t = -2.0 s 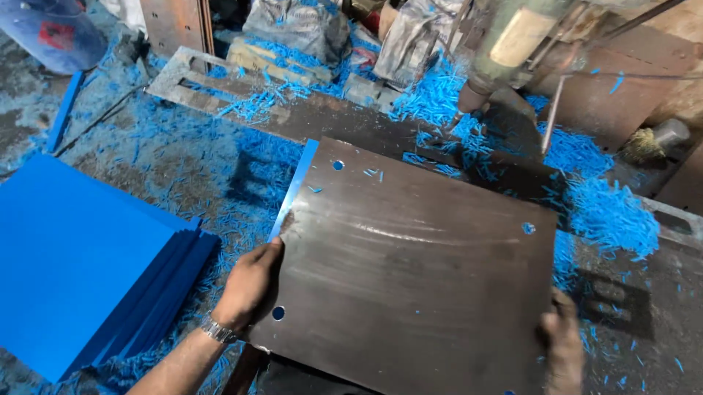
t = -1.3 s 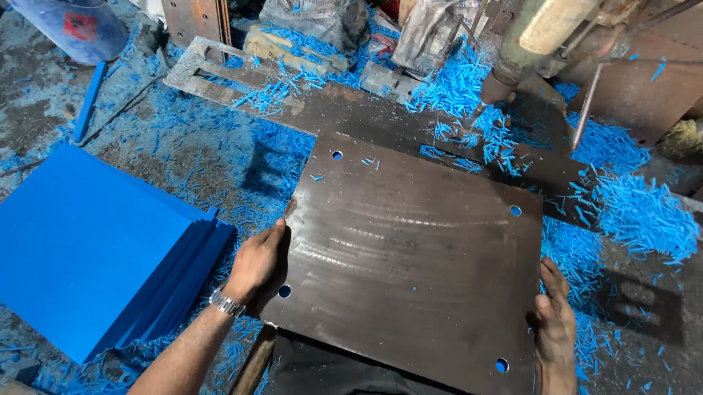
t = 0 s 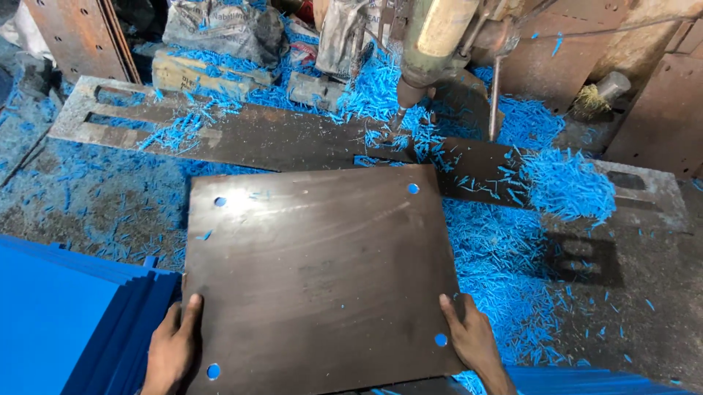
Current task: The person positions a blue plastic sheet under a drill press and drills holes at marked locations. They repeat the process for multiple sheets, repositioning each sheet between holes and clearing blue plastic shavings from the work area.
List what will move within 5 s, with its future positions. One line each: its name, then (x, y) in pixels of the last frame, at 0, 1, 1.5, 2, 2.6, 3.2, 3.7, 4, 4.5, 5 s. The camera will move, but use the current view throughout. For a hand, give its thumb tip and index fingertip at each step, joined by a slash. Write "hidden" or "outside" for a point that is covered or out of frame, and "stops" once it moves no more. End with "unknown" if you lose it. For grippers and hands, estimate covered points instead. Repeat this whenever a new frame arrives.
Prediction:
brown metal template plate with blue plastic sheet: (319, 280) (331, 245) stops
drill press feed lever: (538, 11) (538, 11) (538, 11) outside (527, 64) (513, 55) (510, 62) (510, 65) stops
left hand: (196, 299)/(186, 311) (211, 273)/(179, 267) (381, 149)/(350, 119) (390, 159)/(355, 120) stops
right hand: (444, 303)/(453, 304) (467, 231)/(472, 238) unknown

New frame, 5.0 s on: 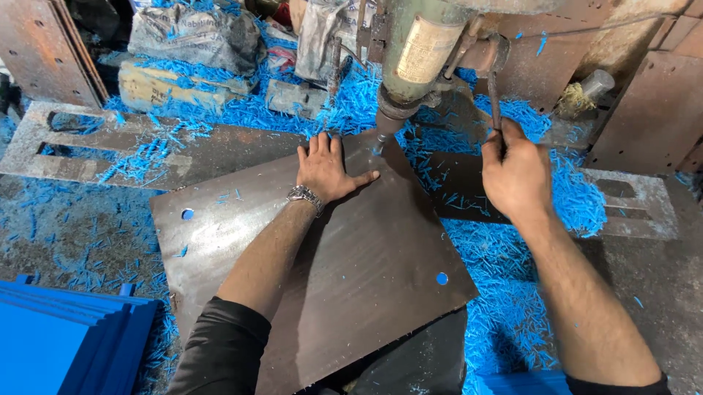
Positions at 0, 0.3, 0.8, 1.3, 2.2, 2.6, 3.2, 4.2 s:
drill press feed lever: (495, 104) (493, 106) (489, 108) (486, 106) (477, 108) (472, 112) stops
right hand: (492, 138)/(488, 126) (489, 140)/(484, 125) (486, 139)/(481, 124) (481, 140)/(474, 127) (466, 136)/(462, 134) (454, 134)/(458, 137) (450, 132)/(448, 151) (446, 137)/(448, 147)

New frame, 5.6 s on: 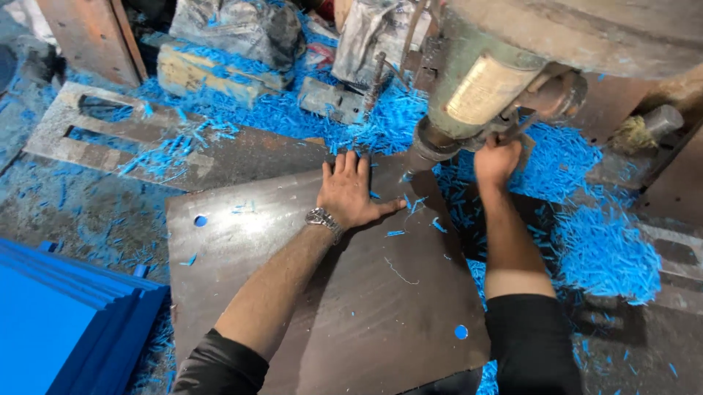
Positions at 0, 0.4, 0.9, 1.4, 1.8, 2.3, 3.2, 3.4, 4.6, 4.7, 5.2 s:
brown metal template plate with blue plastic sheet: (332, 287) (331, 287) (332, 285) (337, 283) (333, 284) (334, 283) (333, 283) (334, 281) (320, 323) (319, 333) (324, 332)
drill press feed lever: (516, 127) (516, 126) (517, 121) (530, 109) (527, 117) (533, 112) (520, 124) (556, 162) (644, 131) stops
left hand: (403, 209)/(365, 160) (404, 208)/(366, 160) (405, 205)/(366, 159) (407, 204)/(366, 157) (403, 208)/(364, 160) (404, 205)/(363, 160) (402, 204)/(363, 160) (405, 202)/(362, 153) outside outside outside/(295, 393)
right hand: (494, 136)/(497, 142) (489, 136)/(497, 125) (495, 112)/(495, 112) (488, 111)/(495, 111) (502, 106)/(505, 107) (484, 95)/(486, 97) (457, 156)/(476, 159) (541, 247)/(534, 272) (550, 303)/(520, 318) (518, 302)/(505, 306) (376, 305)/(369, 269)

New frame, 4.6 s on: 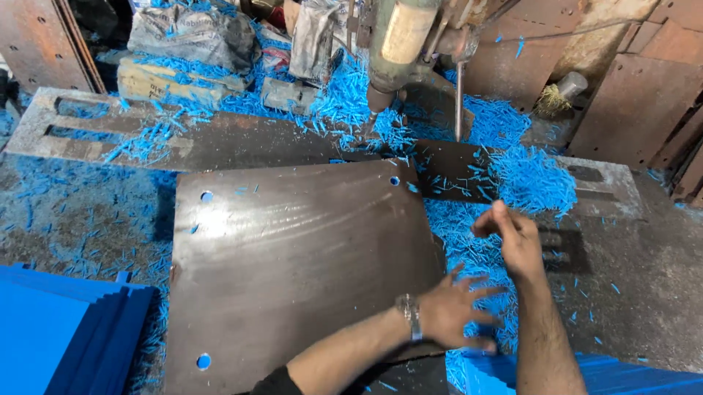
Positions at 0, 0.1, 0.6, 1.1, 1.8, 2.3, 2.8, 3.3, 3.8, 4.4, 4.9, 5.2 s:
brown metal template plate with blue plastic sheet: (308, 272) (307, 274) (311, 270) (306, 258) (252, 253) (275, 269) (307, 270) (325, 251) (325, 254) (329, 252) (332, 255) (333, 257)
left hand: (480, 345)/(479, 321) (468, 379)/(471, 347) (294, 383)/(290, 321) (271, 376)/(275, 309) (98, 274)/(84, 263) (165, 247)/(159, 242) (203, 241)/(203, 233) (228, 214)/(219, 210) (229, 217)/(217, 211) (330, 174)/(301, 135) (364, 164)/(330, 126) (364, 164)/(333, 130)
right hand: (497, 207)/(477, 230) (473, 214)/(465, 224) (355, 240)/(345, 213) (396, 175)/(403, 152) (378, 271)/(404, 255) (391, 371)/(412, 338) (437, 361)/(431, 364) (423, 355)/(450, 312) (428, 359)/(453, 322) (432, 364)/(456, 324) (579, 114)/(604, 104) unknown

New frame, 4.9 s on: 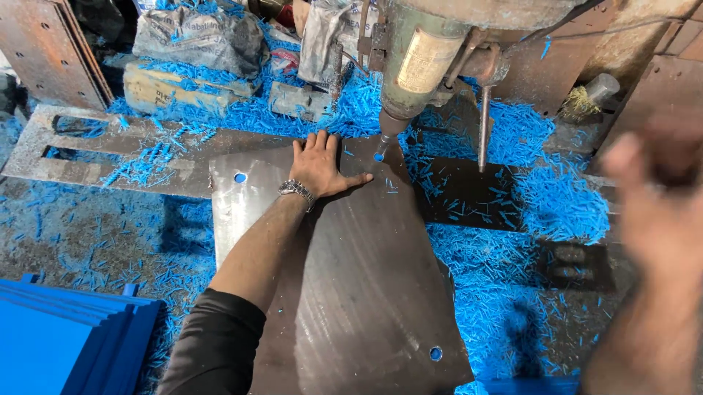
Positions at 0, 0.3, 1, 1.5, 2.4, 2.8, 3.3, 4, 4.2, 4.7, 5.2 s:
drill press feed lever: (555, 24) (555, 24) (530, 124) (518, 110) (507, 115) (505, 116) (501, 115) (496, 118) (493, 117) (488, 117) (488, 117)

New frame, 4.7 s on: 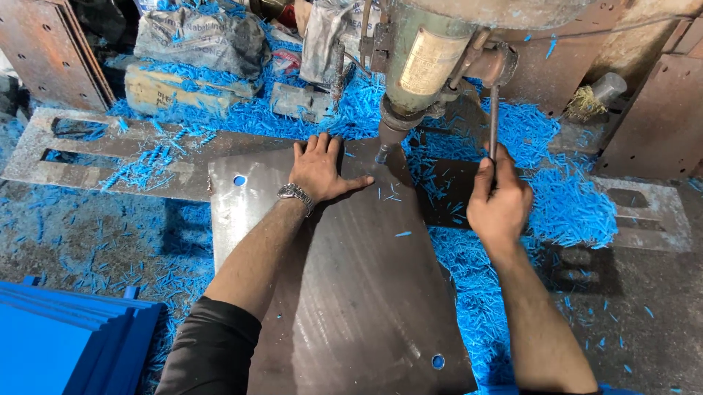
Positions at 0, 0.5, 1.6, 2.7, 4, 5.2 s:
drill press feed lever: (494, 121) (493, 121) (481, 124) (479, 124) (472, 117) (468, 108)
right hand: (485, 162)/(483, 144) (486, 162)/(484, 144) (467, 150)/(465, 143) (464, 153)/(450, 177) (454, 133)/(443, 153) (451, 119)/(444, 134)

